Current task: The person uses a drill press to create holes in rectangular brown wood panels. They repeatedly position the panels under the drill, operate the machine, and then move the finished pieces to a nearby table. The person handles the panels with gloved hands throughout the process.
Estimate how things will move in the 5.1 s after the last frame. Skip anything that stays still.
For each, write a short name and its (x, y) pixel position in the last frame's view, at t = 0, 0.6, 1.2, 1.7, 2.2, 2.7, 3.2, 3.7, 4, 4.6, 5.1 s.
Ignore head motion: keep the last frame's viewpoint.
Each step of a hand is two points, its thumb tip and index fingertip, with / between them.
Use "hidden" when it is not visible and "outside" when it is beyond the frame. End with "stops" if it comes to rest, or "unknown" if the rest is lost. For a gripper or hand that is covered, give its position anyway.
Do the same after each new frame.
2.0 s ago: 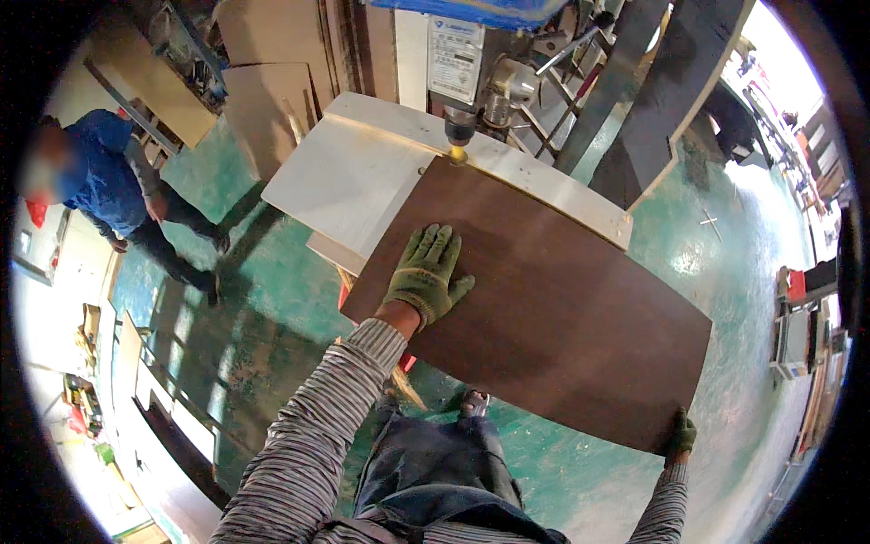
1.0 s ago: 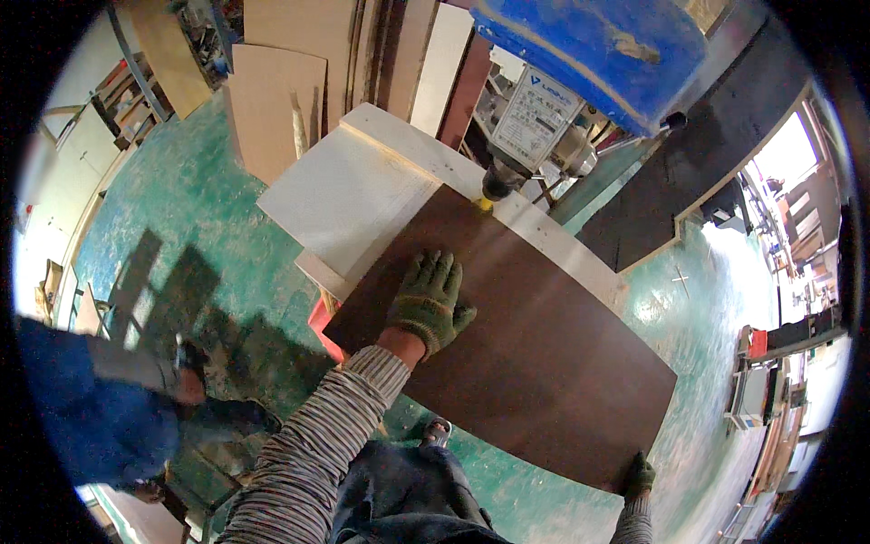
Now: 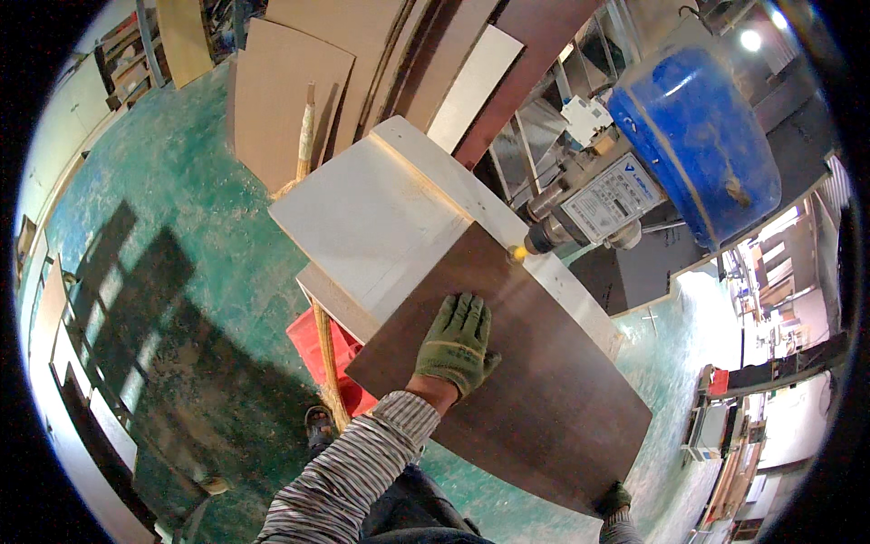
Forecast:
brown wood panel: (514, 367) (520, 372) (529, 379) (529, 380) (516, 377) (522, 371) (523, 376) (529, 385) (534, 391) (481, 355) (397, 266)
drill press feed lever: hidden hidden hidden (670, 251) (620, 266) (598, 273) (593, 266) (678, 223) stops
right hand: (616, 475)/(608, 479) (663, 379)/(675, 368) (698, 189)/(700, 177) (685, 263)/(685, 270) (606, 275)/(600, 280) (604, 276)/(591, 270) (581, 271)/(580, 269) (708, 291)/(721, 271) (623, 477)/(631, 481) (572, 476)/(560, 475) (431, 388)/(418, 382)

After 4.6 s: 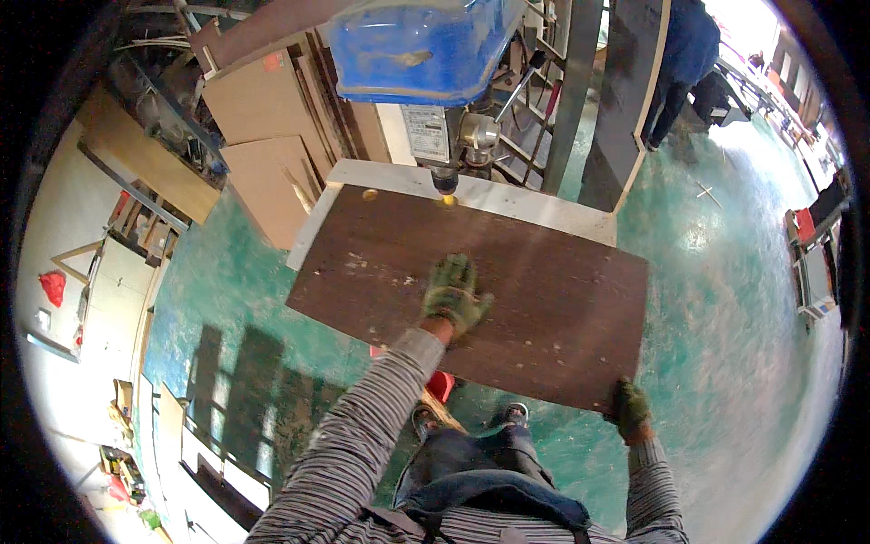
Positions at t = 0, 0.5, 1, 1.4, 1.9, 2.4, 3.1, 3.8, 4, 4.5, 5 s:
brown wood panel: (469, 292) (373, 257) (375, 255) (373, 255) (373, 257) (359, 258) (343, 258) stops
drill press feed lever: (517, 90) (517, 90) (517, 90) (517, 90) (517, 90) (517, 90) (506, 154) (527, 172) stops
left hand: (488, 296)/(468, 261) (398, 267)/(377, 236) (384, 262)/(364, 232) (380, 261)/(361, 232) unknown
right hand: (622, 379)/(614, 383) (441, 335)/(438, 337) (424, 334)/(424, 332) (423, 335)/(421, 334) (431, 340)/(429, 342) (485, 312)/(490, 303) (531, 152)/(518, 155) (529, 181)/(519, 188) (528, 186)/(525, 192) (518, 190)/(520, 193) (511, 194)/(518, 185)

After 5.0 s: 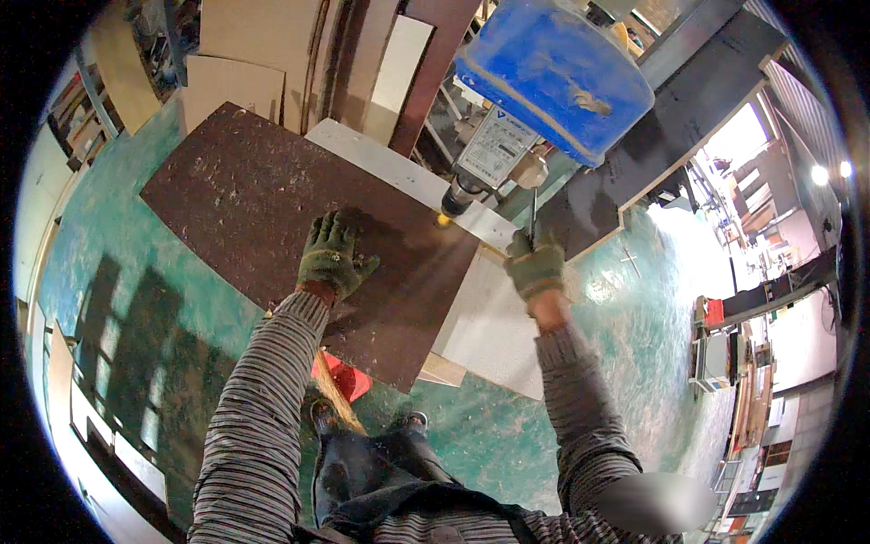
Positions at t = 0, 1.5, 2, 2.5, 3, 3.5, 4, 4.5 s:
brown wood panel: (310, 238) (249, 316) (232, 468) outside outside outside outside outside
left hand: (373, 257)/(354, 220) (202, 375)/(212, 362) (194, 537)/(199, 530) unknown
right hand: (518, 232)/(525, 224) (380, 428)/(394, 382) (359, 482)/(344, 473) outside outside outside unknown

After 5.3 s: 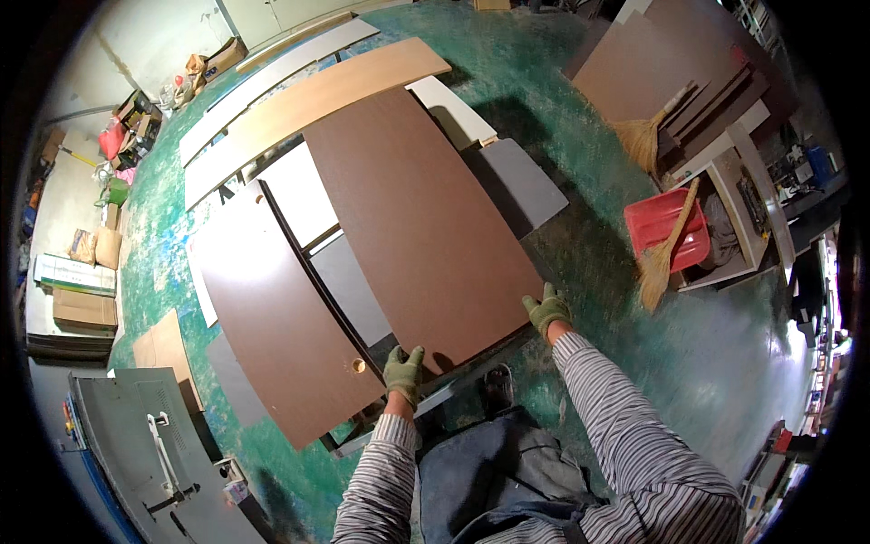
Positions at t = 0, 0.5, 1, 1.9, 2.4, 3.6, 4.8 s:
brown wood panel: (424, 224) (436, 259) (448, 316) (474, 335) (477, 353) (440, 303) (444, 301)
left hand: (419, 347)/(408, 346) (434, 404)/(433, 410) (442, 421)/(448, 423) (466, 456)/(467, 455) (436, 441)/(464, 436) (471, 233)/(451, 200) (413, 369)/(412, 371)
right hand: (530, 298)/(551, 286) (557, 359)/(565, 343) (587, 383)/(592, 379) (608, 401)/(626, 384) (459, 496)/(461, 467) (551, 420)/(543, 412) (514, 290)/(537, 265)

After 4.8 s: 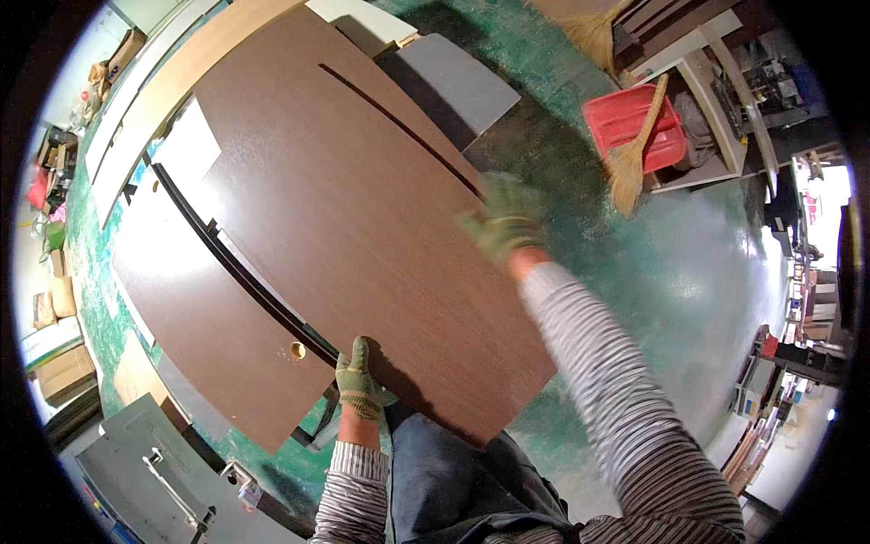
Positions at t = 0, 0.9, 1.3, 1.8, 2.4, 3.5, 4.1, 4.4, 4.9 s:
brown wood panel: (381, 245) (488, 291) hidden hidden hidden (832, 276) (831, 256) (825, 212) (777, 198)
left hand: (360, 342)/(362, 342) (428, 371)/(414, 370) (702, 480)/(700, 402) unknown
right hand: (467, 216)/(493, 178) (699, 342)/(686, 347) (795, 447)/(794, 432) unknown

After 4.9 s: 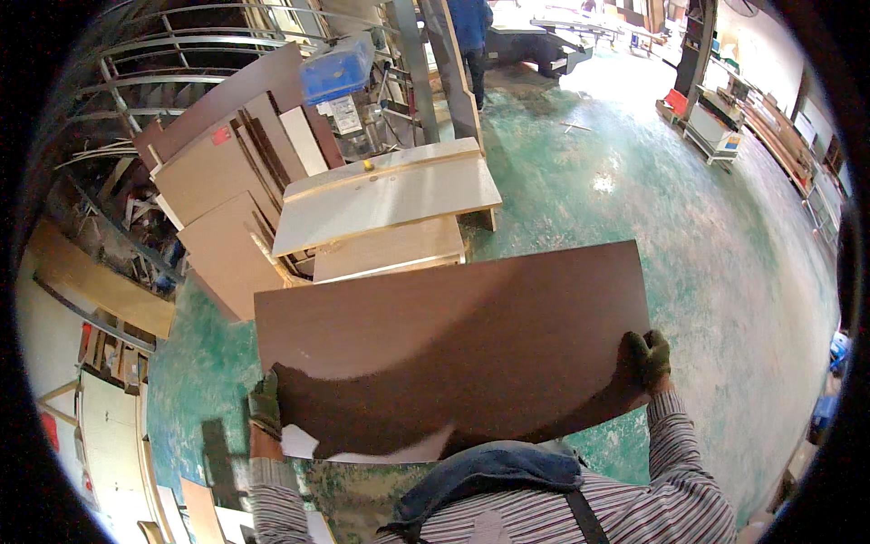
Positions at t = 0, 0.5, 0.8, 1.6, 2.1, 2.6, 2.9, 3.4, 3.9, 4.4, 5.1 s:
brown wood panel: (455, 354) (468, 284) (474, 272) (468, 237) (464, 213) (445, 197) (440, 201) (433, 202) (432, 201) (438, 205) (424, 188)
left hand: (278, 373)/(285, 374) (296, 332)/(303, 342) (316, 309)/(322, 320) (365, 249)/(346, 263) (396, 222)/(383, 209) (385, 203)/(373, 196) (383, 201)/(369, 194) stops
right hand: (635, 337)/(642, 345) (618, 261)/(618, 273) (615, 251)/(615, 260) (629, 238)/(622, 245) (607, 231)/(594, 228) (581, 206)/(572, 206) (584, 209)/(576, 210) (574, 205)/(567, 208) (572, 205)/(564, 208) (583, 213)/(575, 217) (394, 76)/(395, 70)

